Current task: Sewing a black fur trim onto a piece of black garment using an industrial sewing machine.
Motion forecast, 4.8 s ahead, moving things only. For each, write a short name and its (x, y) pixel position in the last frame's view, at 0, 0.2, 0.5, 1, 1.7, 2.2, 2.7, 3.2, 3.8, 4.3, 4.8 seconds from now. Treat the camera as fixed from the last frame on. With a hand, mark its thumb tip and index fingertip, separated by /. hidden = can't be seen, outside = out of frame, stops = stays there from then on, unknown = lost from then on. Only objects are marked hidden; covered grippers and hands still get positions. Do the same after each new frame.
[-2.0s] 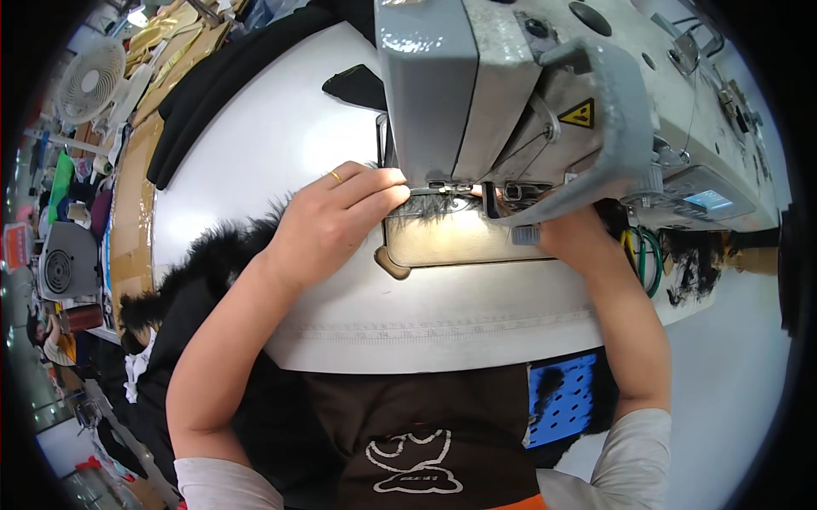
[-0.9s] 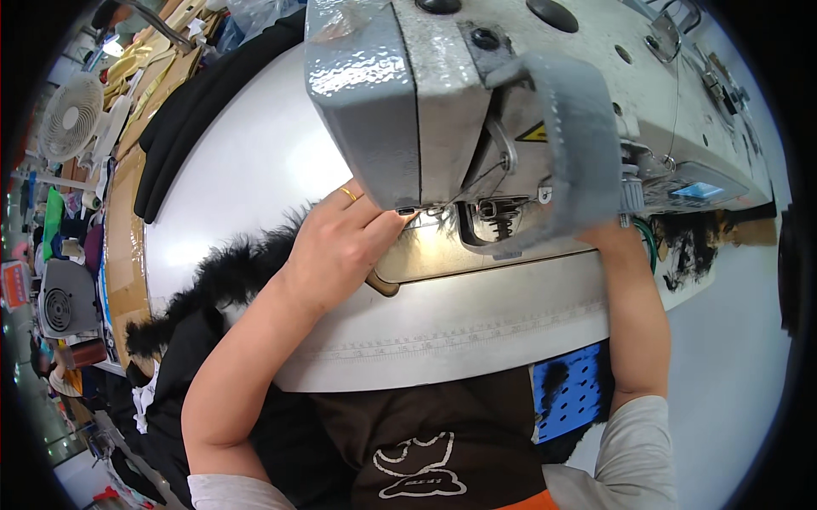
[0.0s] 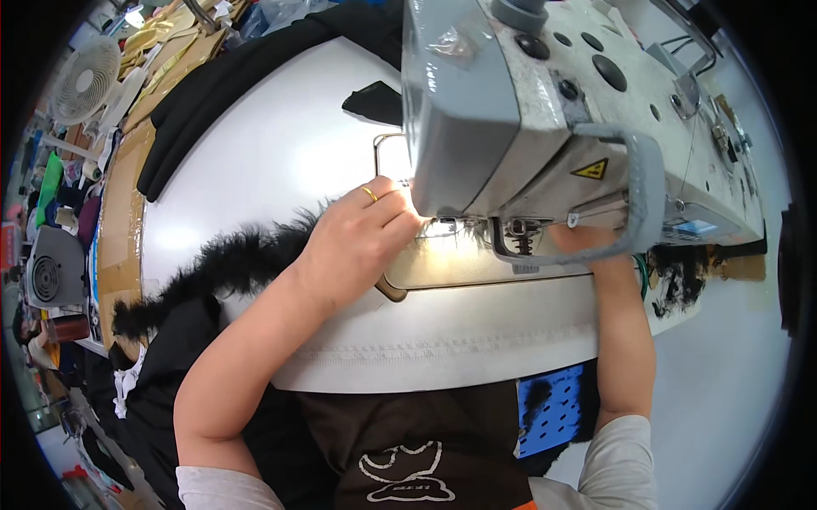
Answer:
scissors with yellow and green handles: (642, 269) (642, 269) (642, 269) (616, 282) (492, 342) (458, 306) (460, 316) (615, 280) (624, 280) stops
long black fur trim strip: (236, 259) (241, 256) (231, 256) (236, 255) (234, 246) (231, 250) (224, 252) (239, 302) (591, 308) (653, 294) (672, 271)
left hand: (397, 233)/(405, 228) (396, 231)/(395, 231) (386, 223)/(394, 213) (393, 228)/(391, 213) (380, 216)/(376, 208) (383, 214)/(374, 208) (366, 210)/(357, 206) (404, 259)/(397, 251) (595, 343)/(597, 324) (582, 385)/(585, 357) (481, 371)/(487, 347)
right hand: (547, 213)/(549, 184) (530, 209)/(531, 185) (515, 231)/(511, 202) (622, 311)/(633, 270) (488, 360)/(474, 325) (451, 297)/(443, 310) (446, 335)/(445, 316) (607, 294)/(626, 276) (708, 275)/(694, 278) (750, 149)/(743, 136) (773, 250)/(767, 244)

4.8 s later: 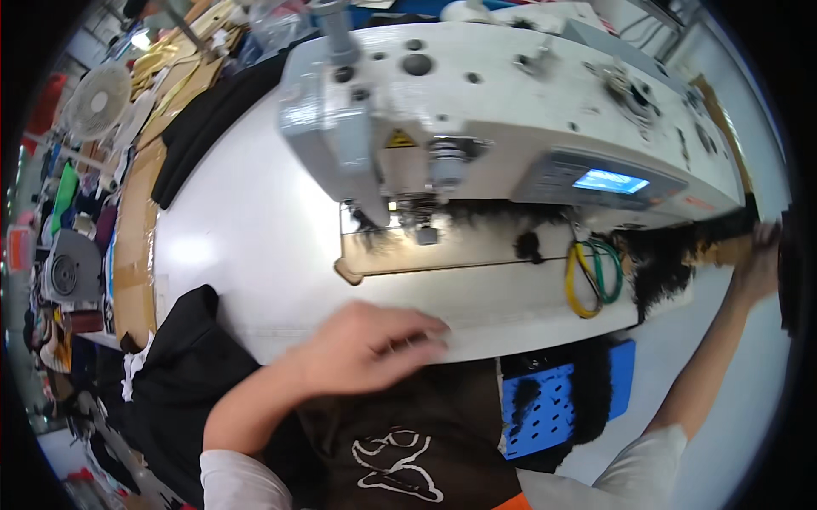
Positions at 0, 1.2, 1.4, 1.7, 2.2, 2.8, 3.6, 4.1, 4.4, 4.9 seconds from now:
short black fur trim piece: (466, 212) (466, 223) (470, 223) (476, 225) (493, 232) (519, 226) (526, 221) (522, 221) (523, 222) (530, 223)
left hand: (432, 353)/(440, 332) (364, 224)/(372, 210) (365, 224)/(373, 210) (364, 227)/(372, 209) (363, 230)/(371, 220) (357, 233)/(372, 218) (367, 235)/(376, 223) (368, 235)/(375, 214) (366, 240)/(383, 215) (368, 254)/(382, 235)
right hand: (771, 232)/(765, 225) (366, 244)/(402, 247) (371, 243)/(403, 250) (390, 249)/(394, 236) (409, 234)/(407, 229) (420, 240)/(418, 237) (443, 236)/(431, 224) (413, 230)/(420, 220) (409, 227)/(418, 215) (430, 243)/(433, 239)

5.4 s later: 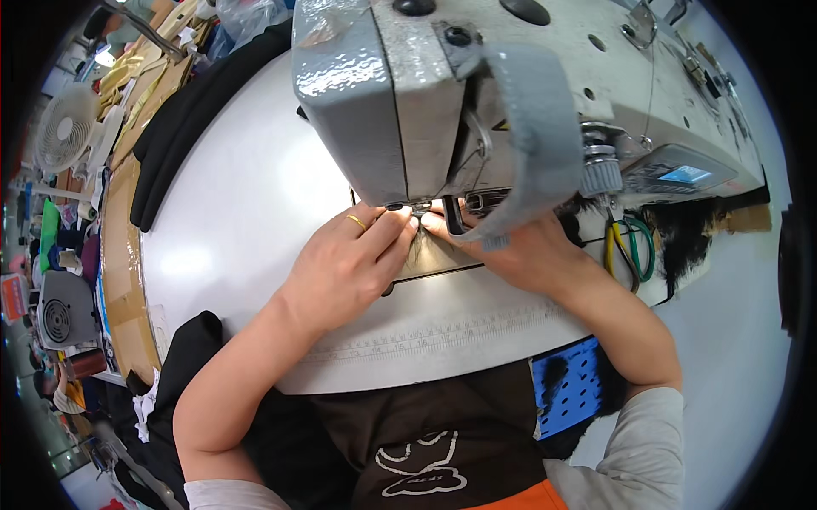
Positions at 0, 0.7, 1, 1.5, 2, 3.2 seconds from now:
short black fur trim piece: (566, 212) (566, 207) (570, 202) (566, 198) (566, 195) (573, 194)
left hand: (388, 253)/(407, 220) (387, 244)/(408, 212) (382, 240)/(404, 210) (386, 240)/(402, 216) (382, 239)/(396, 214) (383, 223)/(391, 209)
right hand: (475, 242)/(459, 233) (480, 233)/(457, 215) (484, 230)/(477, 224) (481, 224)/(482, 221) (486, 222)/(481, 222) (493, 218)/(492, 214)

